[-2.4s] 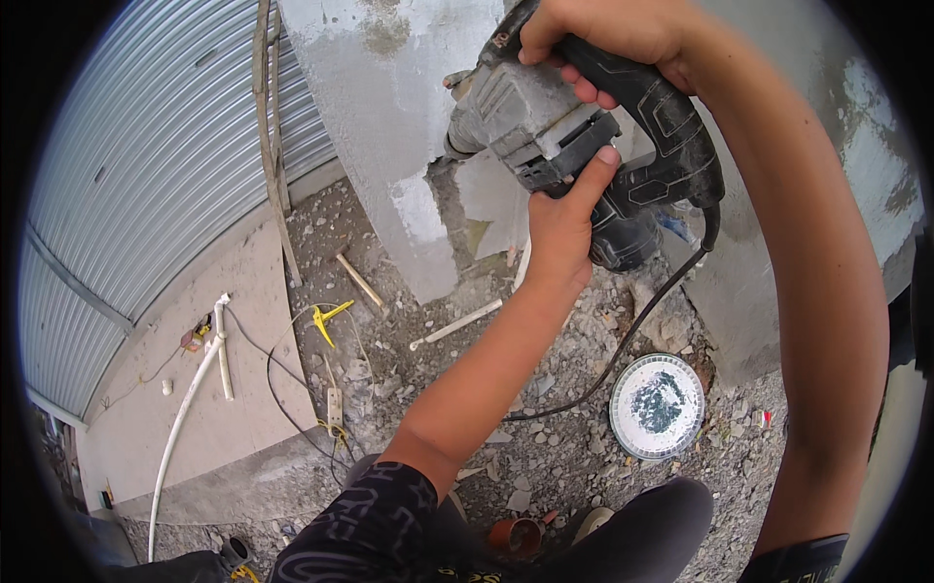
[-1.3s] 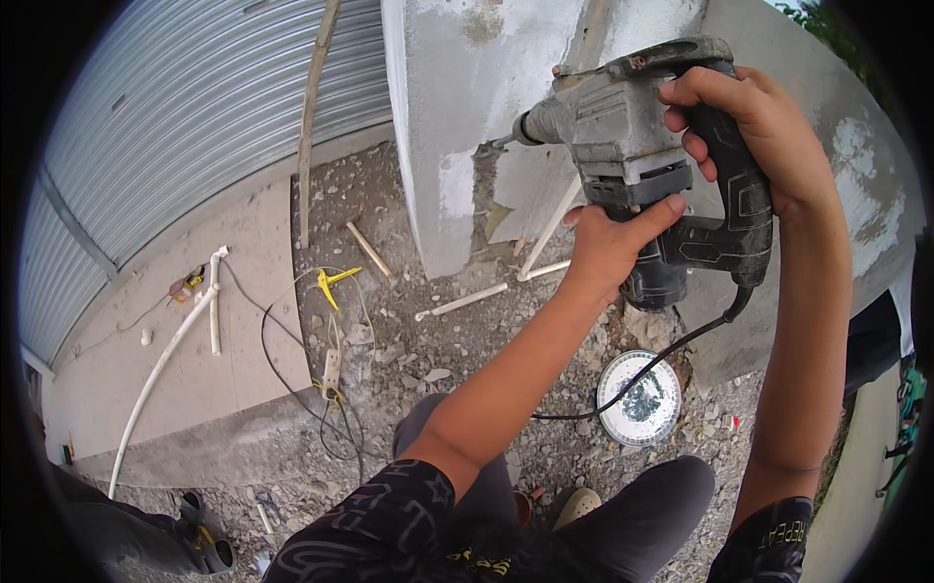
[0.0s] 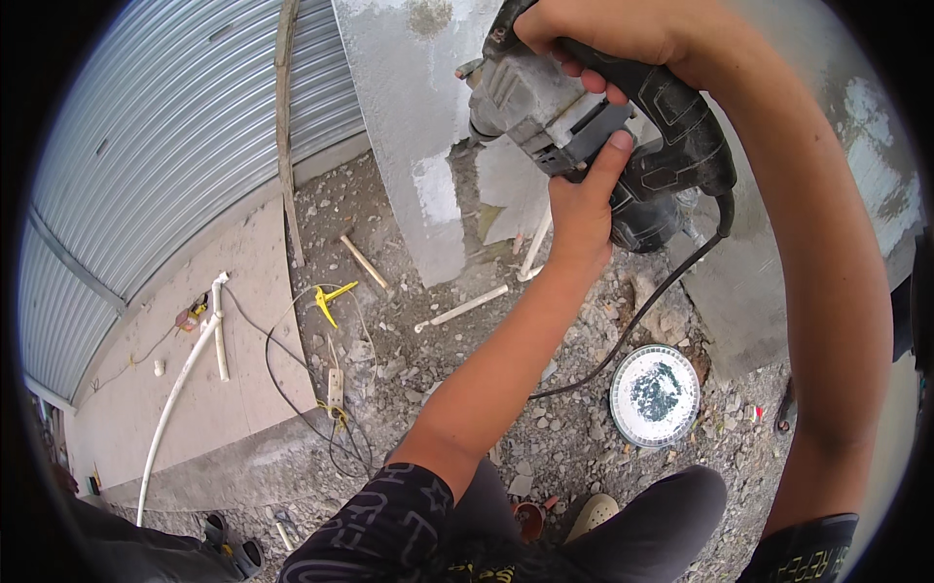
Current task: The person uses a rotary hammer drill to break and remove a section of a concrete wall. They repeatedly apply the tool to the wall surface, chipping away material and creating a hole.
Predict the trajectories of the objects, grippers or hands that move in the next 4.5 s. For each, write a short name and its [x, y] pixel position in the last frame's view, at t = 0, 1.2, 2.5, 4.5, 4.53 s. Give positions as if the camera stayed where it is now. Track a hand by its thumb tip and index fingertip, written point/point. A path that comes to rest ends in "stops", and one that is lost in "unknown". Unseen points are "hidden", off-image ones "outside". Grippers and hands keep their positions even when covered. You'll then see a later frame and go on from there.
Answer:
grey and black rotary hammer drill: [572, 120] [616, 146] [579, 296] [585, 288] [585, 287]
left hand: [621, 143]/[606, 124] [652, 177]/[627, 167] [572, 344]/[532, 315] [590, 335]/[539, 306] [588, 336]/[537, 307]
right hand: [533, 64]/[576, 77] [638, 85]/[652, 105] [629, 299]/[625, 311] [638, 290]/[632, 302] [637, 290]/[630, 302]

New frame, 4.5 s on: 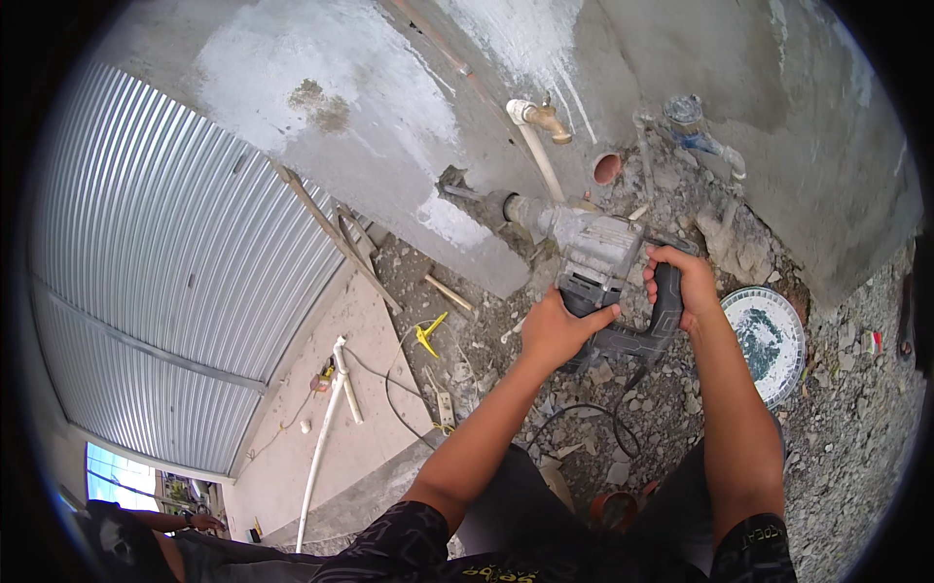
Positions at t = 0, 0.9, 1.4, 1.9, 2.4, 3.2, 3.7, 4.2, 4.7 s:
grey and black rotary hammer drill: [598, 262] [586, 293] [578, 283] [562, 290] [554, 294] [574, 288] [564, 303] stops
left hand: [616, 312]/[568, 294] [590, 351]/[543, 321] [581, 336]/[538, 312] [567, 347]/[518, 322] [553, 353]/[511, 324] [589, 349]/[562, 329] [584, 359]/[559, 330] [576, 356]/[552, 303] [573, 356]/[550, 303]
right hand: [653, 247]/[654, 261] [642, 301]/[638, 312] [627, 281]/[627, 294] [608, 302]/[604, 311] [596, 313]/[592, 317] [621, 307]/[619, 311] [613, 335]/[613, 327] [604, 329]/[604, 324] [600, 338]/[599, 337]

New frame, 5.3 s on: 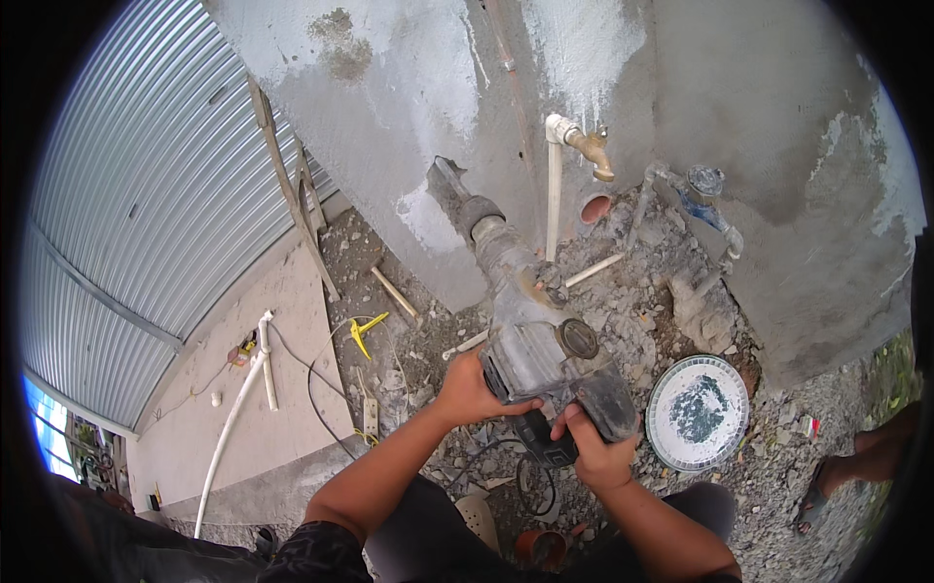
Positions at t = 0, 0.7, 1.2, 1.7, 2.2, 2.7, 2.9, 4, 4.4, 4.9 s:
grey and black rotary hammer drill: [531, 350] [535, 343] [534, 337] [541, 328] [576, 364] [566, 335] [553, 343] [515, 342] [510, 342] [519, 311]
left hand: [535, 407]/[520, 348] [535, 404]/[523, 348] [530, 395]/[519, 358] [538, 383]/[521, 349] [579, 423]/[565, 371] [563, 393]/[549, 350] [551, 398]/[540, 350] [524, 401]/[526, 344] [521, 394]/[528, 357] [564, 385]/[565, 336]
right hand: [571, 407]/[569, 406] [568, 398]/[564, 399] [566, 383]/[562, 382] [581, 356]/[577, 357] [625, 422]/[618, 416] [608, 378]/[602, 376] [587, 397]/[584, 394] [519, 441]/[539, 404] [509, 448]/[530, 407] [519, 427]/[543, 384]

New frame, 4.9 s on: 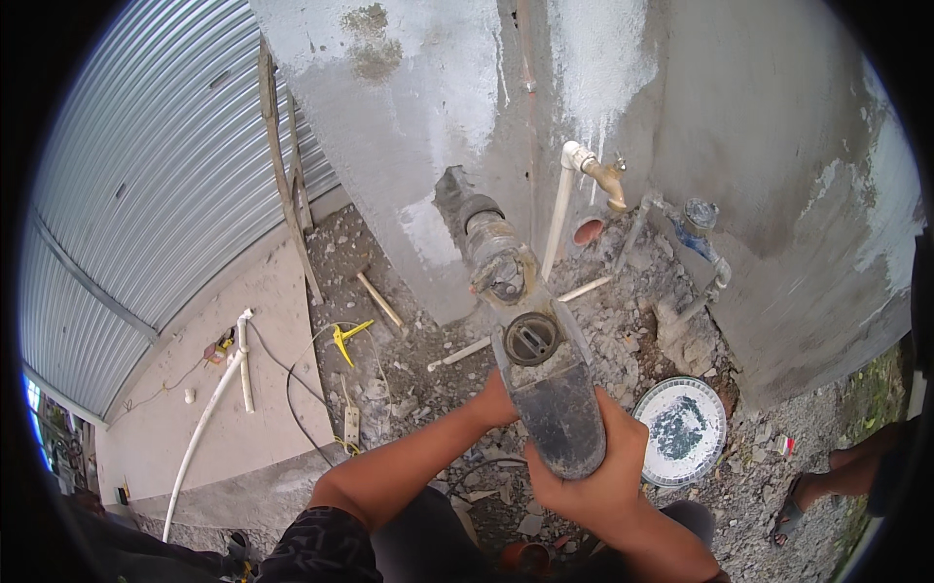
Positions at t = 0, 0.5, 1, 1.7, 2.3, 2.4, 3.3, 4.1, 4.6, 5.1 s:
grey and black rotary hammer drill: [527, 329] [524, 265] [491, 314] [503, 325] [469, 332] [461, 326] [489, 245] [595, 353] [571, 366] [542, 356]
left hand: [561, 402]/[563, 355] [640, 333]/[628, 273] [604, 377]/[596, 297] [620, 408]/[614, 314] [562, 419]/[553, 298] [563, 407]/[548, 296] [638, 330]/[622, 256] [602, 415]/[590, 372] [571, 438]/[555, 371] [548, 416]/[537, 357]
right hand: [535, 442]/[558, 401] [546, 387]/[573, 339] [481, 469]/[482, 409] [475, 470]/[480, 440] [430, 474]/[419, 428] [421, 470]/[407, 421] [418, 366]/[424, 332] [636, 412]/[636, 407] [616, 444]/[614, 422] [576, 429]/[580, 406]

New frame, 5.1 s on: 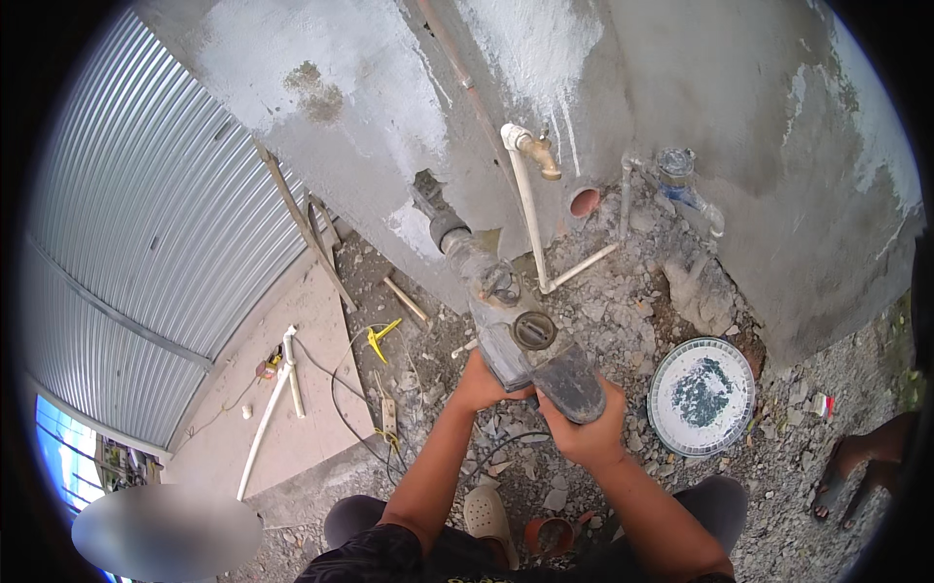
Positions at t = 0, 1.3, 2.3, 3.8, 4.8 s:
grey and black rotary hammer drill: [517, 329] [537, 313] [536, 325] [520, 330] [497, 329]
left hand: [536, 387]/[524, 331] [537, 370]/[494, 325] [523, 391]/[495, 359] [503, 393]/[465, 351] [483, 397]/[464, 358]
right hand: [543, 396]/[547, 374] [577, 337]/[575, 337] [598, 349]/[588, 349] [574, 359]/[571, 367] [550, 371]/[544, 373]

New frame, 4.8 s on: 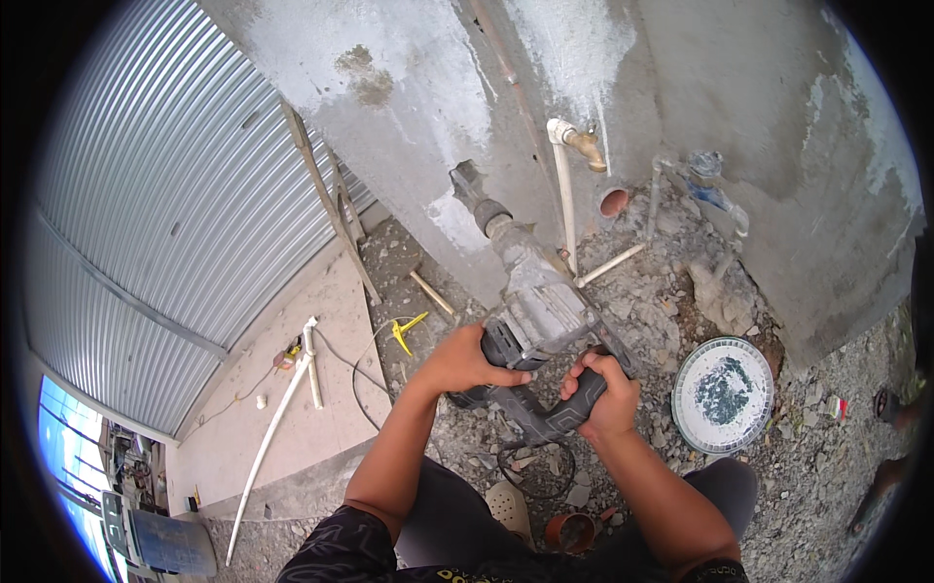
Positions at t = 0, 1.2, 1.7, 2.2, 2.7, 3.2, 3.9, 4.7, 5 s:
grey and black rotary hammer drill: [540, 315] [535, 308] [554, 293] [578, 245] [596, 277] [582, 304] [582, 318] [572, 311] [575, 304]
left hand: [524, 382]/[502, 345] [530, 381]/[515, 336] [562, 355]/[544, 322] [594, 299]/[577, 277] [599, 335]/[581, 314] [581, 368]/[559, 336] [579, 382]/[548, 343] [565, 371]/[513, 331] [568, 368]/[516, 331]
right hand: [592, 356]/[585, 358] [634, 335]/[578, 354] [648, 287]/[608, 322] [654, 187]/[637, 244] [676, 249]/[652, 292] [690, 296]/[646, 324] [684, 313]/[639, 338] [650, 321]/[619, 340] [655, 314]/[624, 336]

